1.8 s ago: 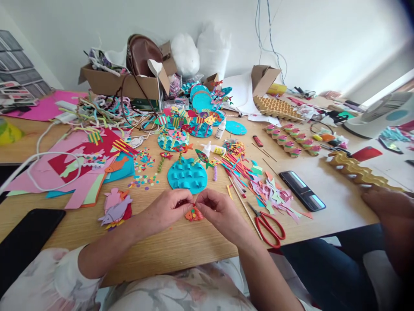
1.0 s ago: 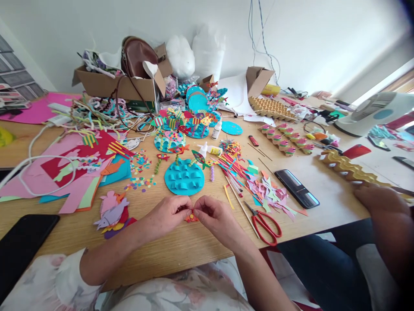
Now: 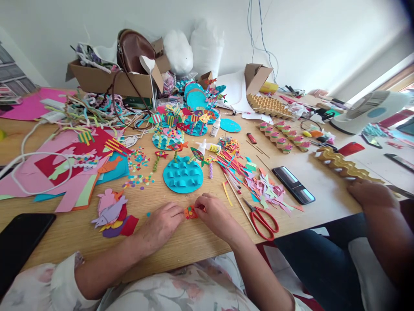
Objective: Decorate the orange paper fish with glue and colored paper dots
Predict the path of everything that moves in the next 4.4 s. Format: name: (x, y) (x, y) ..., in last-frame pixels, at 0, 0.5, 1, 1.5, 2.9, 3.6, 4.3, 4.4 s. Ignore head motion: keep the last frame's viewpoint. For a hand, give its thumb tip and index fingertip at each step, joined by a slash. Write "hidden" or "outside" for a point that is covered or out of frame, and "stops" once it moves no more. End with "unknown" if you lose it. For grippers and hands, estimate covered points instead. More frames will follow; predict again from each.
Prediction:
right hand: (198, 208)/(195, 212) (197, 209)/(194, 212) (198, 209)/(194, 212) (198, 209)/(195, 212) (195, 212)/(191, 215) (192, 214)/(187, 219) (193, 212)/(196, 216) (191, 212)/(194, 217)

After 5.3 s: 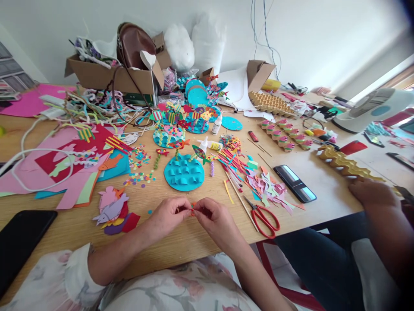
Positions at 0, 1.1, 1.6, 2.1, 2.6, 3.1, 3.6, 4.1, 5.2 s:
left hand: (193, 211)/(192, 217) (188, 219)/(191, 218) (187, 220)/(192, 217) (188, 221)/(192, 217) (186, 222)/(192, 216) (186, 221)/(191, 217) (185, 221)/(192, 218) (185, 222)/(192, 218) (141, 182)/(139, 189)
right hand: (197, 212)/(193, 215) (199, 213)/(195, 216) (198, 213)/(196, 216) (199, 212)/(197, 214) (198, 212)/(194, 218) (197, 213)/(192, 218) (199, 213)/(193, 218) (198, 212)/(193, 218) (214, 211)/(211, 211)

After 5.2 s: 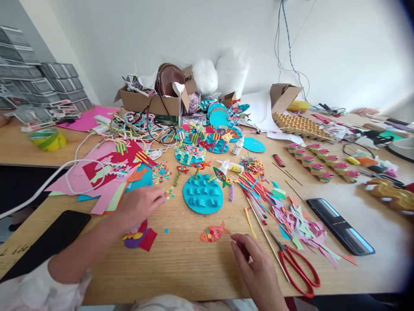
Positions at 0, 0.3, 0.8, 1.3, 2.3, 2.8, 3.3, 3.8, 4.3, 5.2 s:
small red paper dot: hidden hidden hidden hidden (168, 182) (195, 203) (212, 218) (213, 222) (221, 233) (213, 234)
left hand: (163, 198)/(160, 205) (150, 180)/(154, 182) (156, 189)/(161, 190) (160, 189)/(163, 192) (168, 188)/(166, 187) (195, 208)/(194, 207) (208, 221)/(209, 221) (208, 222)/(210, 224) (203, 234)/(205, 239) (204, 243)/(206, 243)
right hand: (234, 243)/(230, 242) (235, 249)/(232, 245) (236, 249)/(232, 245) (236, 248)/(232, 247) (237, 247)/(232, 247) (219, 217)/(214, 217) (215, 222)/(211, 224) (218, 229)/(212, 232) (224, 236)/(222, 241) (218, 237)/(213, 240)

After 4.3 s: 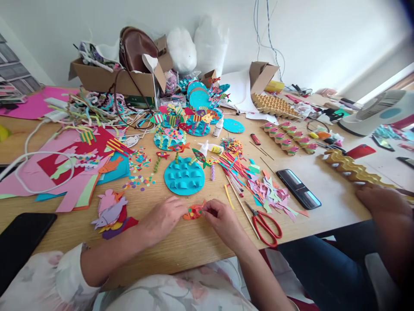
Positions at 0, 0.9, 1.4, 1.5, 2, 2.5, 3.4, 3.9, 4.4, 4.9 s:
left hand: (185, 213)/(188, 218) (186, 222)/(189, 221) (187, 222)/(188, 222) (186, 222)/(188, 222) (186, 221)/(189, 222) (186, 221)/(190, 221) (187, 222)/(189, 221) (186, 223)/(189, 222) (174, 213)/(186, 217) (128, 176)/(133, 177)
right hand: (205, 212)/(202, 217) (200, 214)/(196, 217) (200, 213)/(197, 217) (200, 213)/(197, 216) (201, 214)/(193, 217) (199, 216)/(191, 218) (200, 214)/(192, 215) (202, 214)/(194, 215) (209, 213)/(204, 213) (213, 218)/(208, 219)

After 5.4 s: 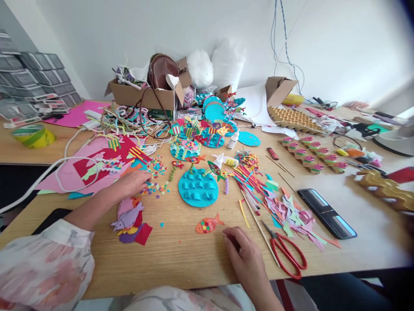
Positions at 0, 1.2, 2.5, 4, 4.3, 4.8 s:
small teal paper dot: hidden (172, 192) (171, 196) (184, 208) (188, 208) (190, 210)
left hand: (146, 184)/(149, 185) (171, 192)/(173, 188) (169, 198)/(169, 202) (186, 212)/(185, 212) (189, 212)/(188, 215) (190, 212)/(188, 213)
right hand: (227, 236)/(222, 236) (208, 220)/(204, 223) (178, 214)/(174, 216) (187, 209)/(186, 214) (188, 209)/(190, 213) (193, 210)/(195, 211)

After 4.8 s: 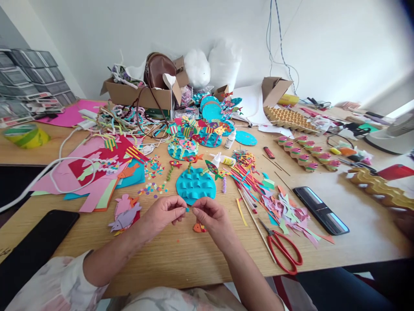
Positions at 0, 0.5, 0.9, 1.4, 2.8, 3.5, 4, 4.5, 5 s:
red-handled scissors: (279, 244) (279, 244) (279, 244) (279, 244) (282, 249) (244, 216) (239, 218) (244, 232) (249, 233)
small teal paper dot: (188, 209) (191, 209) (193, 209) (197, 207) (202, 204) (226, 211) (229, 215) (237, 196) (244, 200)
left hand: (188, 211)/(186, 212) (189, 212)/(191, 215) (191, 211)/(189, 215) (194, 207)/(194, 213) (205, 204)/(200, 206) (230, 211)/(223, 214) (229, 216)/(228, 222) (238, 196)/(234, 200) (247, 202)/(243, 205)
right hand: (191, 209)/(193, 210) (194, 213)/(192, 216) (195, 211)/(196, 216) (199, 209)/(197, 213) (288, 251)/(287, 254) (228, 214)/(231, 213) (234, 215)/(237, 218) (231, 222)/(236, 232) (237, 219)/(239, 231)

